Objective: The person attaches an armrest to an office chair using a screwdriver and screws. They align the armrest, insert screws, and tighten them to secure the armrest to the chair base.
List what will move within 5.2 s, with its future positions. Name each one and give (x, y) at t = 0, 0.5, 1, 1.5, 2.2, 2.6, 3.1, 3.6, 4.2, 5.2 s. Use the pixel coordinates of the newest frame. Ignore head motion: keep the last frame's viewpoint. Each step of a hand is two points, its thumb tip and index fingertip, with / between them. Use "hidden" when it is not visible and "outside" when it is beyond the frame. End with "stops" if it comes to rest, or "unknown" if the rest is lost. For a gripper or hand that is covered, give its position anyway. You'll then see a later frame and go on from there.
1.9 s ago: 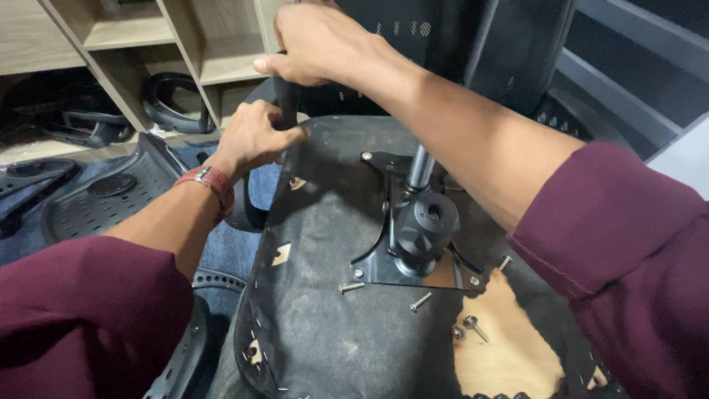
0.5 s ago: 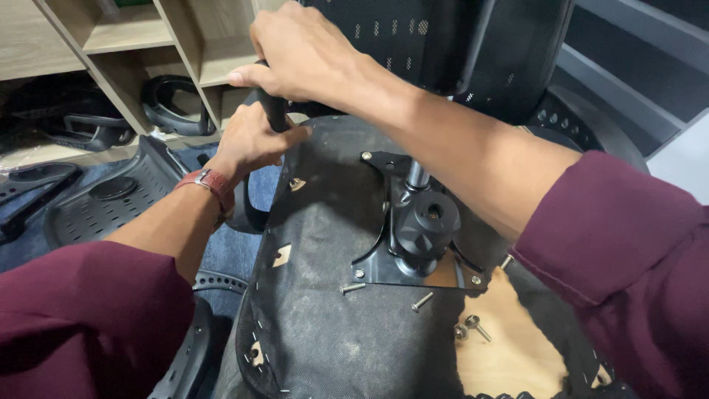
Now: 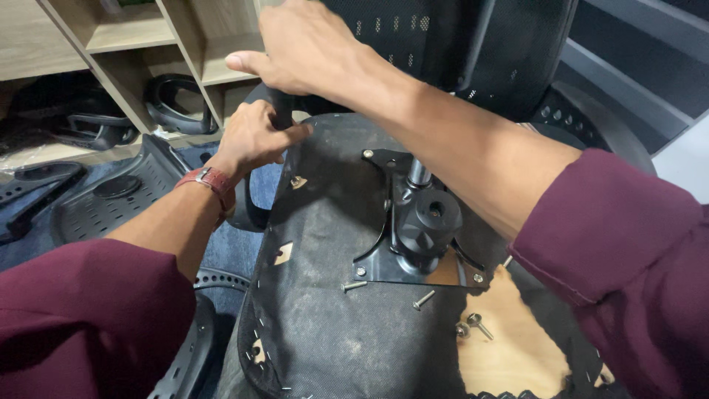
black-handled screwdriver: (282, 106) (274, 103) (273, 110) (277, 114) (284, 111) (268, 103) (283, 110) (279, 107) (284, 107) (279, 104)
right hand: (235, 62)/(285, 49) (278, 92)/(253, 69) (235, 72)/(282, 65) (235, 77)/(275, 63) (250, 71)/(292, 60) (269, 100)/(240, 73) (254, 66)/(289, 63) (247, 71)/(285, 66) (259, 72)/(298, 64) (258, 83)/(280, 54)

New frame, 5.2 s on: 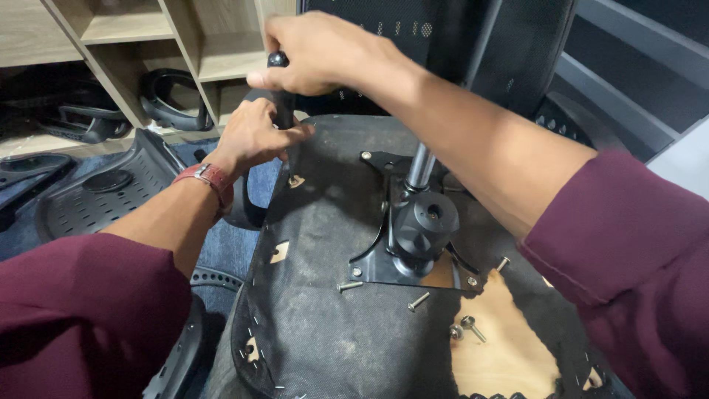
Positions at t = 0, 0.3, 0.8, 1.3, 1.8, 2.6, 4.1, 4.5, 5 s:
right hand: (262, 80)/(285, 52) (248, 58)/(299, 62) (249, 75)/(289, 65) (256, 80)/(276, 55) (282, 75)/(255, 62) (257, 73)/(281, 59) (274, 89)/(265, 76) (257, 84)/(260, 66) (276, 84)/(251, 69)

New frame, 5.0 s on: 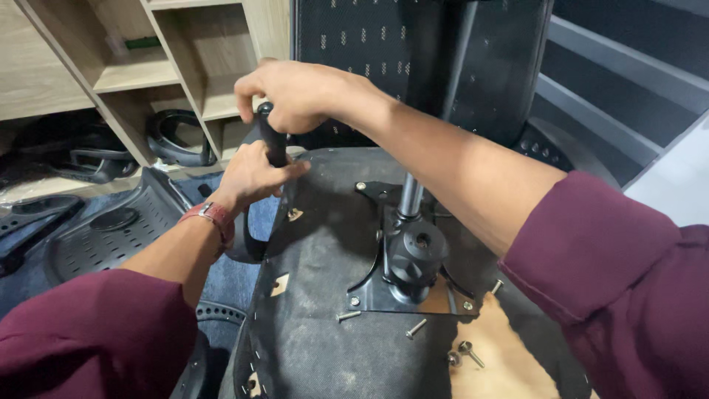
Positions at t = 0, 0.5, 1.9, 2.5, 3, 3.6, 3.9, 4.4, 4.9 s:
left hand: (306, 168)/(287, 173) (304, 165)/(286, 170) (304, 162)/(288, 157) (307, 168)/(283, 179) (306, 166)/(289, 165) (304, 163)/(286, 160) (309, 164)/(282, 176) (306, 162)/(293, 149) (314, 167)/(281, 175)
right hand: (272, 127)/(249, 115) (239, 112)/(258, 101) (235, 138)/(254, 106) (257, 112)/(273, 113) (242, 123)/(254, 118) (251, 141)/(243, 122) (244, 124)/(255, 115) (241, 117)/(281, 112) (260, 122)/(290, 110)

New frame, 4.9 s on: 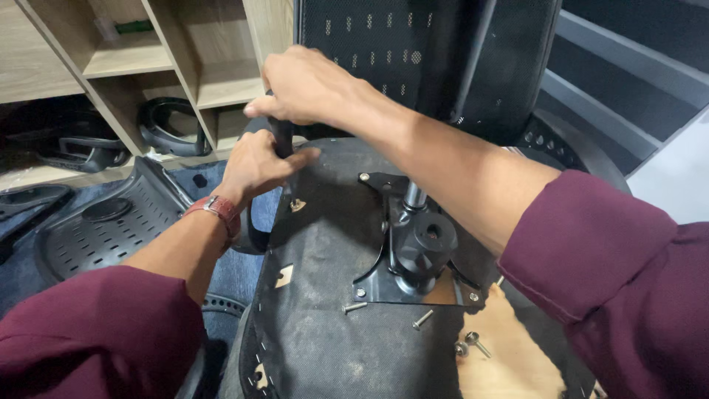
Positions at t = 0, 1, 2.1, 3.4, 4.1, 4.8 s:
black-handled screwdriver: (281, 133) (272, 127) (284, 118) (289, 114) (269, 124) (270, 118)
left hand: (314, 157)/(281, 165) (308, 156)/(288, 163) (302, 152)/(291, 152) (294, 152)/(295, 143) (291, 157)/(288, 135) (293, 152)/(283, 136)
right hand: (259, 111)/(289, 98) (277, 125)/(251, 113) (289, 108)/(281, 78) (282, 116)/(291, 80) (263, 141)/(266, 113) (264, 134)/(263, 78)

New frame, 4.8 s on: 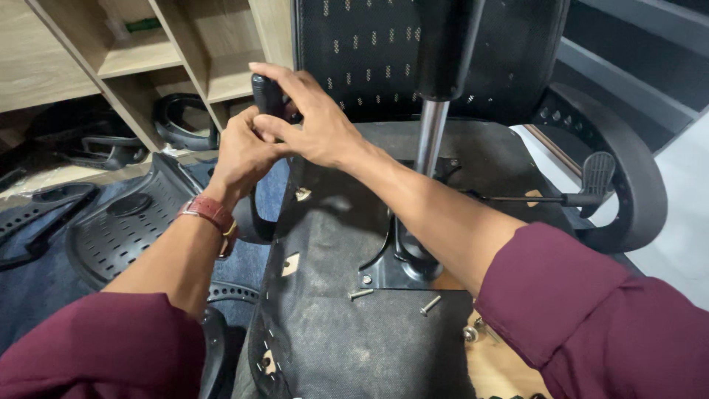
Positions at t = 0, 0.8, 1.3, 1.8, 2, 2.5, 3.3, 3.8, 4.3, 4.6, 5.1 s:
black-handled screwdriver: (270, 109) (284, 108) (285, 110) (294, 107) (285, 104) (287, 106) (292, 104) (281, 107) stops
left hand: (296, 142)/(285, 126) (302, 149)/(290, 137) (305, 148)/(287, 145) (302, 149)/(291, 140) (302, 146)/(294, 136) (298, 148)/(294, 138) (304, 145)/(291, 133) (297, 151)/(281, 124) (295, 144)/(290, 133) (293, 148)/(276, 140) (301, 147)/(282, 141)
right hand: (264, 125)/(259, 67) (272, 112)/(280, 71) (280, 104)/(280, 73) (273, 108)/(296, 67) (274, 107)/(284, 68) (275, 110)/(280, 65) (276, 107)/(294, 67) (259, 114)/(283, 65) (273, 104)/(276, 64) (259, 116)/(274, 66) (269, 104)/(276, 63)

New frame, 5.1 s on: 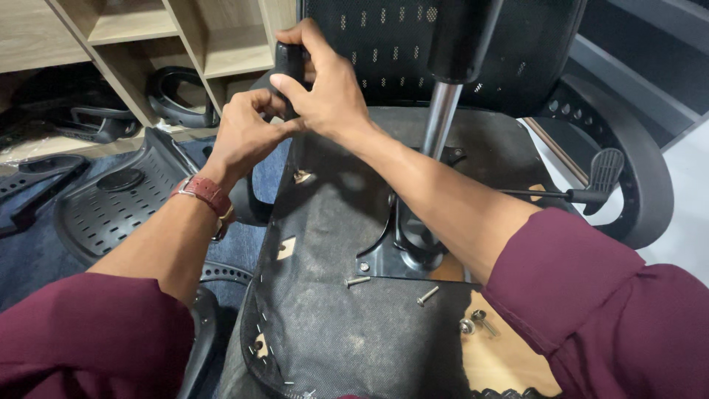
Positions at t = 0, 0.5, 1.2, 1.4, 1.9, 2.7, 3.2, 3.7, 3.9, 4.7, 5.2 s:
black-handled screwdriver: (290, 80) (297, 77) (294, 76) (292, 78) (287, 80) (286, 79) (287, 83) (282, 87) (284, 104) (284, 115) (286, 109)
left hand: (304, 126)/(284, 118) (306, 126)/(294, 116) (305, 127)/(292, 109) (310, 129)/(296, 111) (302, 128)/(290, 112) (301, 120)/(296, 113) (305, 127)/(304, 126) (306, 130)/(300, 128) (311, 133)/(299, 126) (318, 124)/(300, 136) (311, 114)/(305, 115)
right hand: (273, 77)/(282, 33) (276, 81)/(303, 39) (271, 81)/(300, 34) (276, 77)/(295, 34) (263, 91)/(293, 40) (270, 85)/(277, 50) (274, 83)/(261, 40) (248, 76)/(265, 49) (254, 64)/(280, 55) (235, 74)/(276, 61) (241, 68)/(283, 66)

